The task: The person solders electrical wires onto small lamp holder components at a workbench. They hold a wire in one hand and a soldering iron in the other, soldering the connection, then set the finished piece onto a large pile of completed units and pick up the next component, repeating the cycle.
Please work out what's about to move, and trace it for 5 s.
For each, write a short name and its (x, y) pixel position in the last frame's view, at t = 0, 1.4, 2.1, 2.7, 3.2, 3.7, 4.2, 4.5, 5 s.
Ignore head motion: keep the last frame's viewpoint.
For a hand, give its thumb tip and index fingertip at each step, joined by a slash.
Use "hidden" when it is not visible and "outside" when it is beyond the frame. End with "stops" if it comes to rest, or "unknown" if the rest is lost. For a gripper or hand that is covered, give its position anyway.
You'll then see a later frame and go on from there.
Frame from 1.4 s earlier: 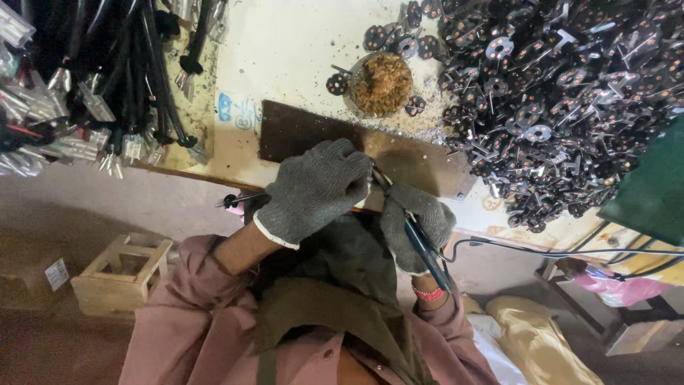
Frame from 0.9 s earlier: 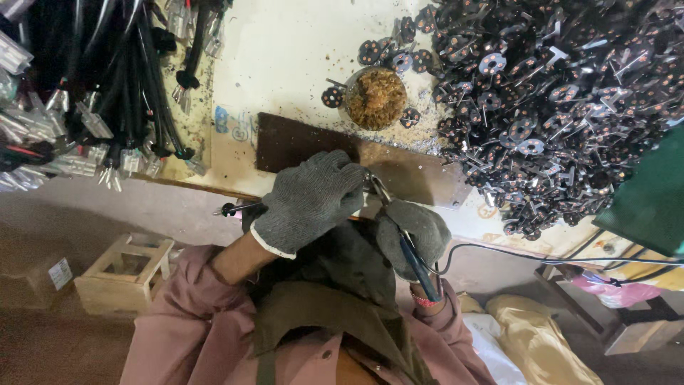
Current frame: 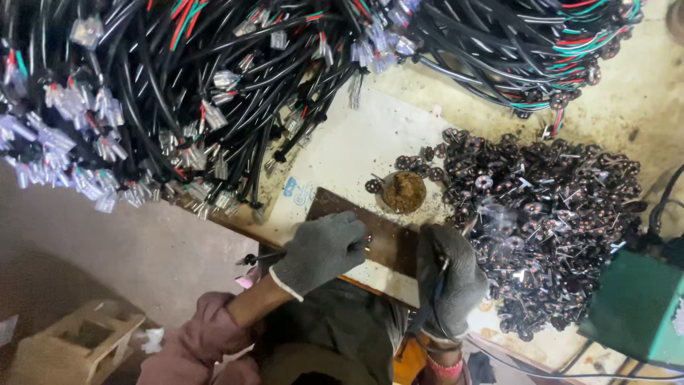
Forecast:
soldering iron with blue handle: (442, 276) (416, 293) (421, 296) (425, 298) (476, 332) (461, 322) (442, 310) (444, 307) (423, 315)
black cable with colored wires: hidden hidden hidden hidden (371, 294) (372, 284) (366, 283) (367, 282) (355, 290)
small black lamp holder disc: (367, 242) (381, 259) hidden hidden hidden hidden hidden hidden hidden
left hand: (360, 246)/(358, 240) (368, 262)/(370, 253) (520, 278)/(544, 243) (153, 118)/(136, 91) (345, 310)/(360, 288) (307, 270)/(304, 232) (168, 142)/(145, 124) (180, 128)/(157, 110) (372, 291)/(374, 262)
right hand: (421, 231)/(439, 223) (403, 276)/(413, 267) (414, 269)/(429, 264) (412, 269)/(425, 264) (453, 283)/(447, 270) (440, 281)/(427, 274) (432, 274)/(446, 275) (430, 274)/(446, 271) (412, 284)/(422, 279)

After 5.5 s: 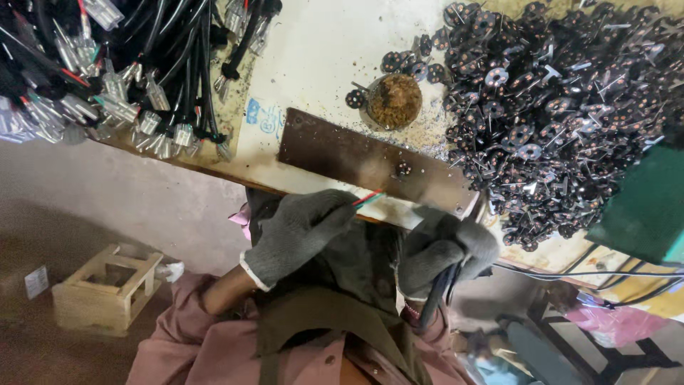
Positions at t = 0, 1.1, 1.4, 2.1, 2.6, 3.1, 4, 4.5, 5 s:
soldering iron with blue handle: (453, 267) (409, 247) (424, 244) (420, 219) (404, 220) (410, 245) (411, 245) (410, 248) (405, 246)
black cable with colored wires: (326, 214) (326, 213) (334, 217) (348, 126) (335, 187) (269, 200) stops
small black lamp holder disc: (403, 169) (403, 169) (403, 169) (401, 170) (379, 172) stops
left hand: (351, 213)/(352, 208) (350, 213)/(357, 200) (360, 219)/(361, 211) (377, 117)/(366, 108) (364, 182)/(359, 175) (371, 182)/(363, 177) (374, 188)/(376, 176) stops
right hand: (434, 209)/(437, 215) (365, 225)/(395, 197) (378, 217)/(408, 199) (386, 188)/(421, 184) (373, 198)/(408, 185) (392, 226)/(402, 216) stops

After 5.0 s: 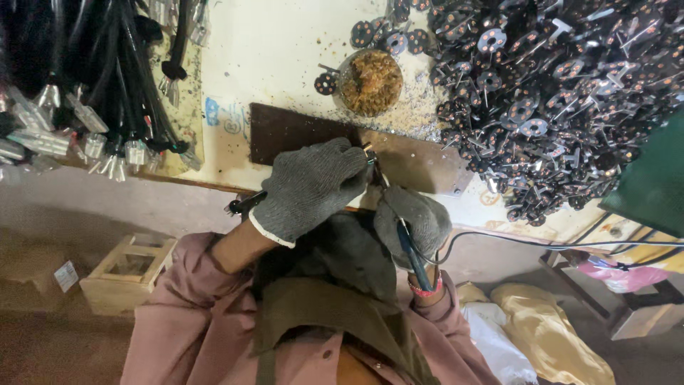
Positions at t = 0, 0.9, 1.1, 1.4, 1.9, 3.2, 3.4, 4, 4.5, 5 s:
soldering iron with blue handle: (403, 229) (450, 231) (440, 250) (415, 213) (377, 240) (420, 215) (424, 218) (430, 218) (389, 212) (392, 210)
black cable with colored wires: (252, 200) (248, 199) (246, 200) (249, 201) (256, 203) (324, 193) (329, 191) (317, 118) (245, 197) (247, 201)
small black lamp holder disc: (370, 156) (364, 158) (359, 163) (359, 162) (361, 159) (356, 162) (369, 168) (313, 61) (361, 169) (361, 163)
left hand: (365, 174)/(362, 165) (354, 172)/(356, 164) (351, 176)/(356, 161) (352, 176)/(346, 170) (354, 172)/(343, 167) (352, 195)/(354, 184) (365, 189)/(367, 188) (339, 97)/(336, 84) (346, 202)/(345, 184) (350, 182)/(345, 165)
right hand: (386, 207)/(397, 198) (441, 213)/(439, 201) (430, 216)/(417, 216) (405, 183)/(403, 191) (348, 210)/(366, 204) (390, 193)/(423, 168) (385, 190)/(422, 186) (397, 183)/(437, 182) (370, 191)/(378, 168) (361, 189)/(385, 171)

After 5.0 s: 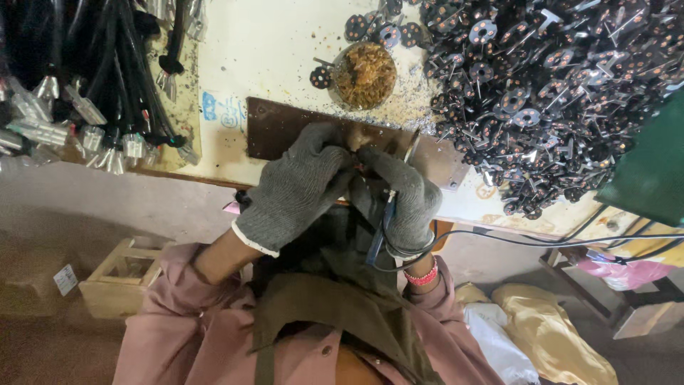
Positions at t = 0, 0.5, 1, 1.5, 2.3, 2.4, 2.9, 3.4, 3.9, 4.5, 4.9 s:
soldering iron with blue handle: (389, 205) (395, 202) (395, 225) (394, 226) (399, 224) (401, 226) (387, 230) (388, 231) (393, 228) (453, 214) (409, 196)
black cable with colored wires: (245, 197) (245, 196) (245, 195) (245, 196) (244, 195) (245, 195) (245, 196) (245, 196) (244, 196) (310, 171) (312, 163)
small black lamp holder disc: (358, 158) (359, 155) (356, 159) (355, 158) (356, 158) (357, 158) (356, 159) (357, 160) (356, 159) (334, 151) (334, 146)
left hand: (347, 178)/(342, 161) (347, 176)/(344, 148) (348, 174)/(346, 157) (349, 180)/(350, 157) (353, 168)/(348, 158) (350, 172)/(348, 158) (351, 173)/(344, 161) (351, 174)/(342, 160) (351, 177)/(345, 160) (330, 155)/(324, 150) (327, 152)/(322, 146)
right hand: (359, 184)/(382, 166) (367, 177)/(389, 154) (378, 207)/(383, 198) (376, 204)/(382, 197) (376, 209)/(386, 196) (377, 210)/(387, 198) (366, 209)/(375, 200) (366, 207)/(376, 199) (373, 212)/(385, 197) (414, 159)/(433, 148) (399, 178)/(400, 158)

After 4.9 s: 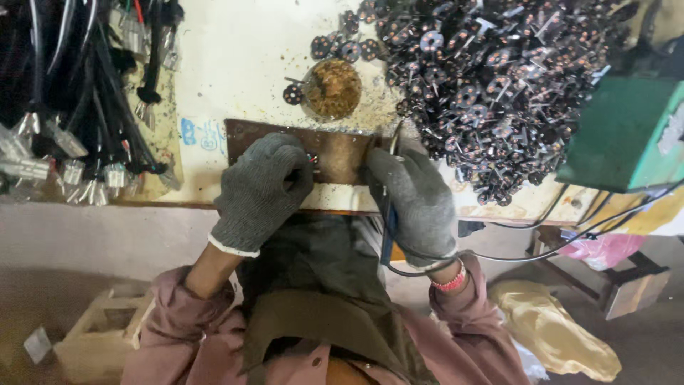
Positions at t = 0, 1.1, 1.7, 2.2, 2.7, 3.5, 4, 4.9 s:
soldering iron with blue handle: (389, 198) (373, 201) (412, 185) (403, 192) (407, 189) (420, 235) (396, 212) (397, 211)
black cable with colored wires: hidden hidden hidden hidden (36, 175) (301, 192) (298, 200) (304, 215)
small black lamp holder disc: (312, 159) (337, 173) hidden hidden hidden hidden hidden hidden
left hand: (306, 166)/(301, 161) (294, 195)/(279, 173) (444, 282)/(424, 258) outside outside (314, 195)/(311, 187) (324, 209)/(320, 182) (328, 208)/(326, 195)
right hand: (377, 183)/(375, 163) (349, 178)/(363, 171) (387, 185)/(402, 172) (378, 165)/(395, 157) (379, 172)/(392, 158) (385, 194)/(396, 186) (350, 192)/(384, 175) (347, 208)/(379, 175)

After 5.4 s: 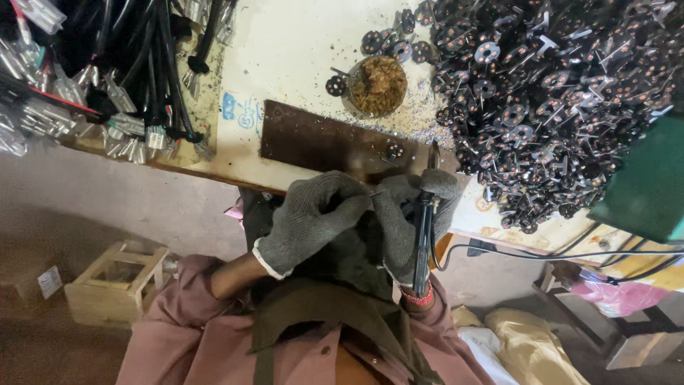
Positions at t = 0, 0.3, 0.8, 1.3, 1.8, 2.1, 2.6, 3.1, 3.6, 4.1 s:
soldering iron with blue handle: (426, 219) (419, 212) (402, 204) (409, 240) (404, 235) (392, 235) (397, 230) (397, 232) (404, 229) (399, 231)
black cable with colored wires: (331, 201) (322, 124) (307, 162) (325, 176) (248, 194) stops
small black lamp holder disc: (394, 151) (394, 151) (372, 160) (363, 159) stops
left hand: (361, 203)/(361, 193) (350, 121)/(337, 115) (330, 158)/(323, 152) (347, 168)/(339, 164) (351, 177)/(347, 168) (356, 176)/(351, 169) (358, 177)/(352, 172) stops
right hand: (380, 199)/(421, 182) (391, 178)/(420, 176) (371, 175)/(396, 168) (397, 220)/(402, 208) (386, 218)/(391, 206) (378, 218)/(385, 205) (378, 214)/(386, 201) (379, 214)/(387, 202) (369, 214)/(383, 201) (375, 209)/(384, 198)

